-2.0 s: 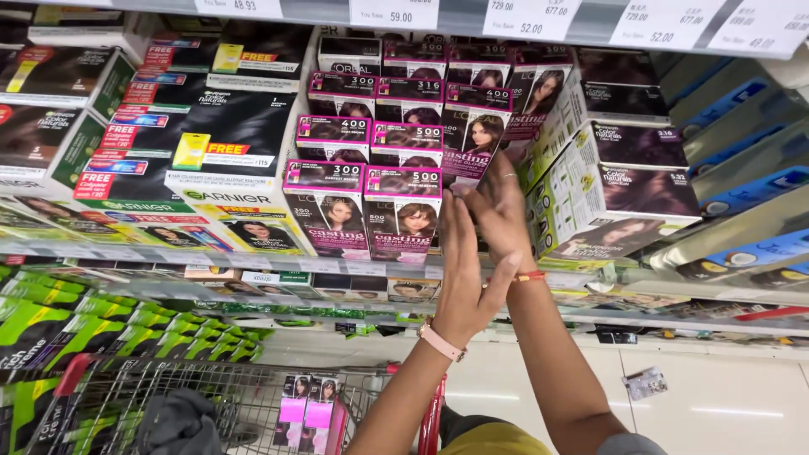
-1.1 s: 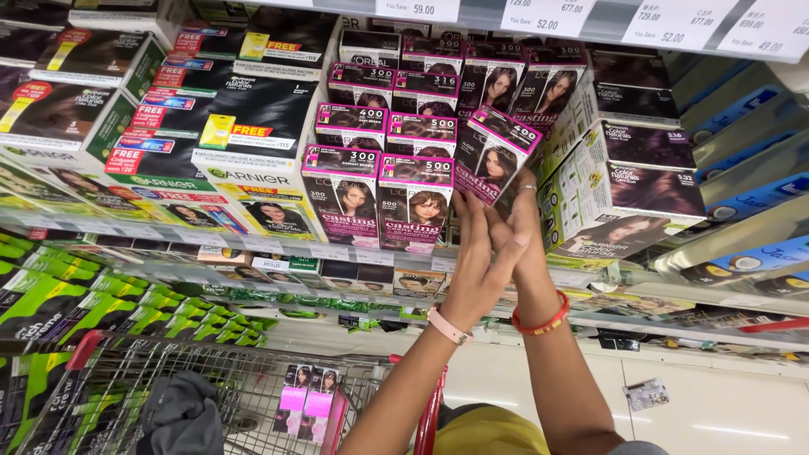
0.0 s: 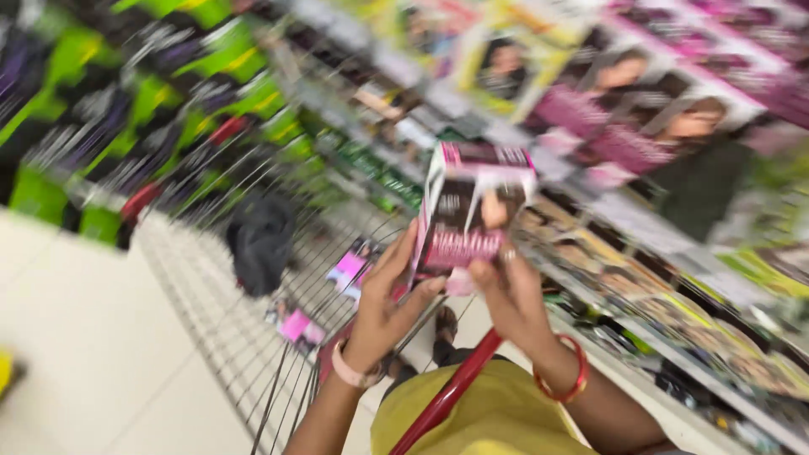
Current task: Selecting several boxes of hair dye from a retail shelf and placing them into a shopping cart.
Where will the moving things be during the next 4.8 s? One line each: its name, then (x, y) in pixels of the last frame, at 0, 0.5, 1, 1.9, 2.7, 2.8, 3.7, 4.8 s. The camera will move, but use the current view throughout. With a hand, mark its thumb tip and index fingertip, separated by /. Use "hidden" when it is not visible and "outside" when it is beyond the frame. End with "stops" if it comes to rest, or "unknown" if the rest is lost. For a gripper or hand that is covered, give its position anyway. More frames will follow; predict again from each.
pink L'Oreal Casting hair dye box: (470, 217) (311, 258) (266, 269) (313, 322) (279, 341) (277, 341) (286, 353) hidden
left hand: (440, 284)/(417, 221) (330, 314)/(288, 270) (291, 311)/(253, 284) (306, 357)/(293, 361) (289, 347)/(278, 348) (282, 349)/(276, 346) (310, 337)/(281, 345) (741, 241)/(797, 184)
right hand: (477, 267)/(473, 250) (337, 276)/(325, 263) (291, 285)/(283, 272) (324, 326)/(323, 310) (292, 342)/(292, 329) (291, 343)/(292, 328) (339, 320)/(337, 300) (805, 196)/outside

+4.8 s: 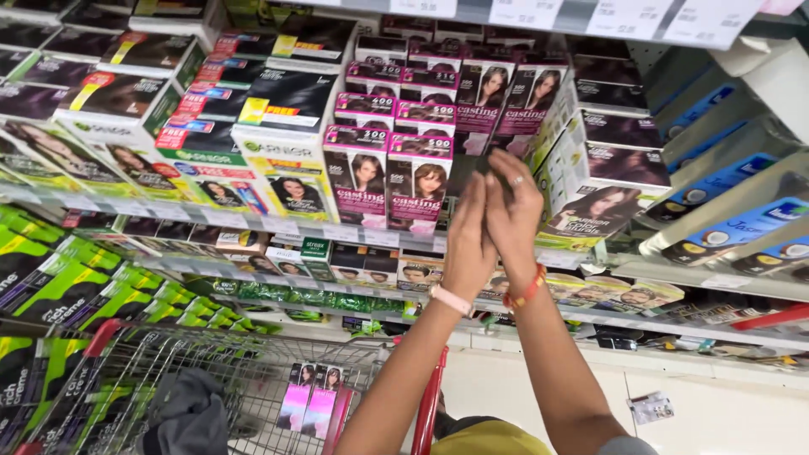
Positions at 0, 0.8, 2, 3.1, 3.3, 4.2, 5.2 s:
pink L'Oreal Casting hair dye box: (482, 101) (465, 99) (359, 326) (215, 410) (239, 392) (198, 429) (203, 410)
left hand: (486, 225)/(480, 177) (481, 198)/(453, 156) (409, 364)/(366, 287) (249, 414)/(218, 404) (269, 393)/(247, 387) (231, 435)/(223, 435) (232, 428)/(196, 433)
right hand: (494, 179)/(492, 161) (482, 125)/(473, 68) unknown

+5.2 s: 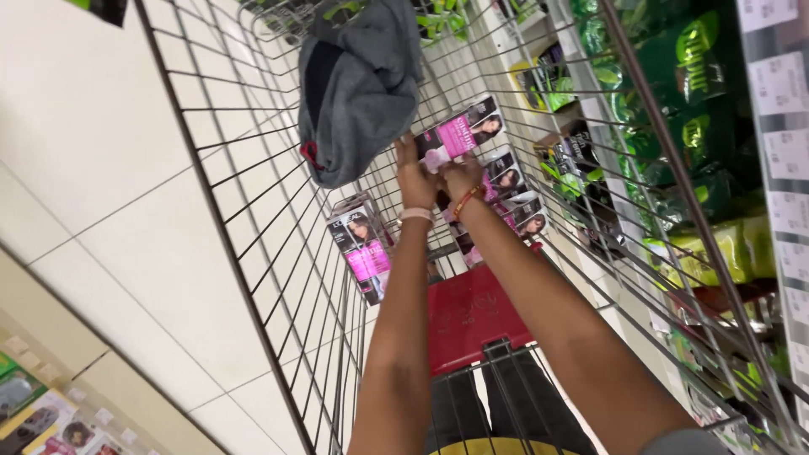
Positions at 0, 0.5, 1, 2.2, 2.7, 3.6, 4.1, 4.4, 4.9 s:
pink L'Oreal Casting hair dye box: (364, 252) (373, 270) (374, 293) (494, 186) (506, 181) (480, 233) stops
pink L'Oreal Casting hair dye box: (459, 134) (453, 152) (453, 152) (453, 152) (470, 128) (359, 250) (361, 264) (341, 301) outside
wire shopping cart with red handle: (423, 215) (423, 215) (423, 215) (423, 215) (423, 215) (423, 215) (423, 215) (423, 215) (386, 239)
left hand: (428, 162)/(405, 124) (362, 226)/(322, 209) (367, 210)/(347, 217) (454, 220)/(462, 174) (443, 163)/(448, 118) (406, 275)/(351, 264) (406, 281)/(349, 284) (420, 273)/(352, 278) (568, 331)/(525, 280)
right hand: (442, 166)/(455, 149) (375, 265)/(382, 242) (373, 289)/(381, 256) (480, 204)/(480, 198) (463, 186)/(469, 165) (380, 259)/(382, 233) (381, 263)/(393, 233) (419, 259)/(431, 232) (578, 268)/(576, 228)

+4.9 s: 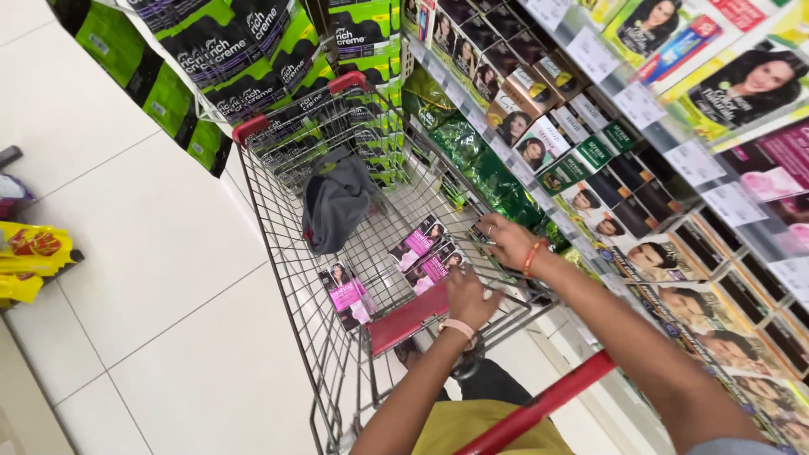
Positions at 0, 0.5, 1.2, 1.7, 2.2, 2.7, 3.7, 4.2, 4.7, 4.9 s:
wire shopping cart with red handle: (373, 253) (392, 270) (395, 276) (379, 288) (358, 308) (336, 319) (353, 281) (360, 270) (398, 255) (369, 279)
left hand: (499, 290)/(466, 270) (495, 243)/(467, 232) (492, 246)/(464, 223) (470, 297)/(453, 260) (442, 349)/(430, 337) (417, 385)/(404, 392) (432, 359)/(427, 344) (436, 353)/(430, 337) (452, 330)/(440, 308) (553, 311)/(547, 280)
right hand: (488, 247)/(476, 222) (489, 230)/(491, 226) (496, 233)/(472, 221) (467, 276)/(455, 258) (449, 323)/(439, 300) (438, 335)/(436, 310) (447, 347)/(455, 330) (449, 343)/(458, 327) (493, 318)/(499, 299) (602, 295)/(616, 282)

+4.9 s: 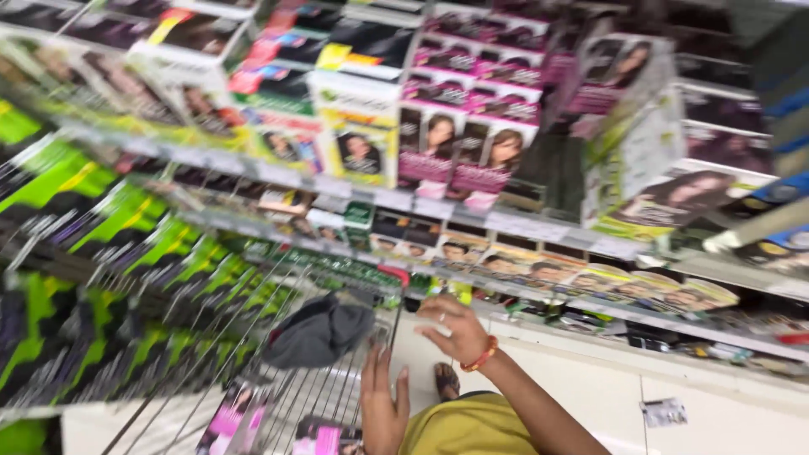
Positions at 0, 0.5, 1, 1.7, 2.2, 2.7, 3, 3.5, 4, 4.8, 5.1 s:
pink L'Oreal Casting hair dye box: (607, 78) (607, 78) (586, 91) (599, 131) (577, 232) (392, 326) (346, 381) (306, 431) (290, 435) (296, 426) (305, 430)
left hand: (403, 371)/(385, 350) (572, 206)/(573, 170) (577, 178)/(559, 122) (612, 187)/(563, 115) (549, 261)/(528, 211) (371, 373)/(346, 344) (325, 432)/(301, 413) outside outside outside outside
right hand: (419, 334)/(418, 318) (591, 125)/(601, 107) (615, 54)/(613, 44) (593, 126)/(599, 69) (621, 157)/(593, 154) (404, 345)/(398, 300) (353, 406)/(341, 367) (312, 449)/(287, 417) (300, 453)/(270, 431) outside/(272, 427) (283, 451)/(273, 412)

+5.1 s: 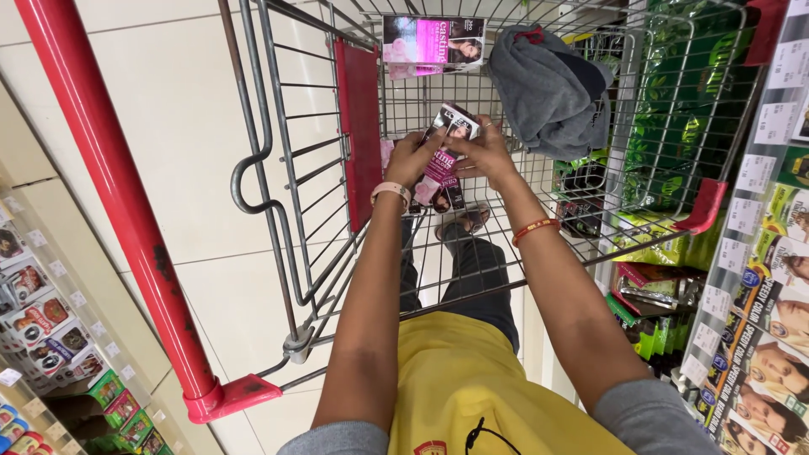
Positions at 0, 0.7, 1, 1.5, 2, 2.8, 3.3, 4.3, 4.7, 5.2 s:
pink L'Oreal Casting hair dye box: (444, 154) (441, 105) (427, 68) (438, 84) (432, 83) (432, 83) hidden hidden hidden hidden
left hand: (442, 133)/(433, 142) (416, 123)/(380, 101) (398, 85)/(370, 85) (411, 78)/(426, 79) (425, 109)/(434, 113) (698, 239)/(707, 228) outside outside outside outside
right hand: (448, 145)/(471, 115) (468, 105)/(471, 103) (461, 88)/(467, 89) (482, 64)/(477, 69) (494, 105)/(478, 113) (685, 248)/(693, 230) outside outside outside outside

